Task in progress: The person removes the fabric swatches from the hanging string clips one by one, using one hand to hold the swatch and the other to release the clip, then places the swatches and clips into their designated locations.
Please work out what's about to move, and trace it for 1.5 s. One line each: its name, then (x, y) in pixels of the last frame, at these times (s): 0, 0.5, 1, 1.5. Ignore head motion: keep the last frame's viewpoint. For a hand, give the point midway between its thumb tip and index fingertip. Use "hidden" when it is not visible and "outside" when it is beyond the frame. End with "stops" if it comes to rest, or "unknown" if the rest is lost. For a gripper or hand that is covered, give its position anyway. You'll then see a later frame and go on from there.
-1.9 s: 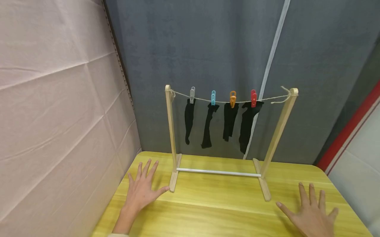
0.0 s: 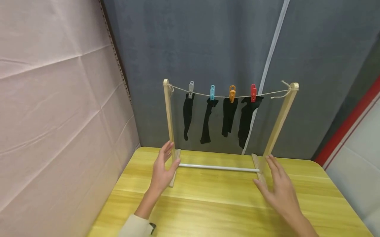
left hand: (174, 151) (180, 145) (183, 136) (186, 133)
right hand: (261, 170) (249, 166) (238, 158) (229, 134)

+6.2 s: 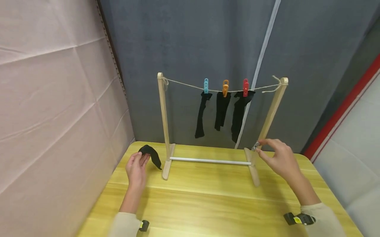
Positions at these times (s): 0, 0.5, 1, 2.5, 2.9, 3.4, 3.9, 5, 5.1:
narrow black fabric swatch: (152, 154) (147, 162) (143, 171) (144, 175) (141, 178) stops
gray clothespin: (256, 145) (266, 162) (276, 174) hidden (286, 194) (286, 194) (286, 194) hidden hidden
left hand: (140, 154) (133, 162) (126, 174) (124, 193) (120, 179) (129, 164) (141, 157) (174, 143) (176, 141)
right hand: (259, 148) (267, 163) (276, 175) (282, 192) (281, 184) (283, 161) (278, 149) (242, 125) (239, 123)

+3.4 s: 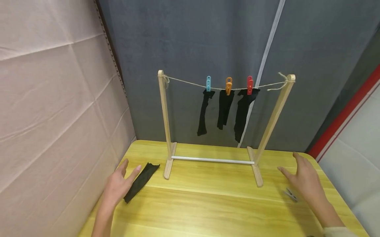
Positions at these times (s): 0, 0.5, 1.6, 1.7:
left hand: (130, 164) (142, 158) (175, 143) (177, 141)
right hand: (289, 161) (283, 150) (246, 125) (243, 122)

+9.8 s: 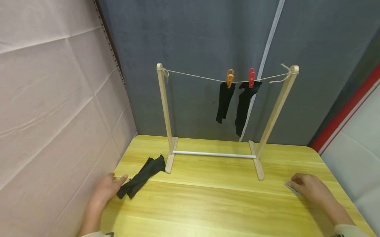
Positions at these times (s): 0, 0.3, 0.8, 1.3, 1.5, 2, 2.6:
left hand: (118, 176) (128, 167) (147, 157) (166, 149) (174, 147) (190, 142) (208, 133)
right hand: (291, 183) (292, 180) (289, 162) (283, 148) (282, 140) (270, 126) (253, 101)

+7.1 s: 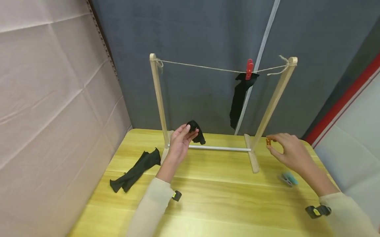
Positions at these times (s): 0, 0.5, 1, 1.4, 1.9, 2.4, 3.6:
short black fabric swatch: hidden (178, 138) (158, 148) (149, 155) (142, 163) (141, 165) (149, 161)
orange clothespin: hidden (286, 160) (287, 165) (286, 169) (286, 171) (286, 172) hidden

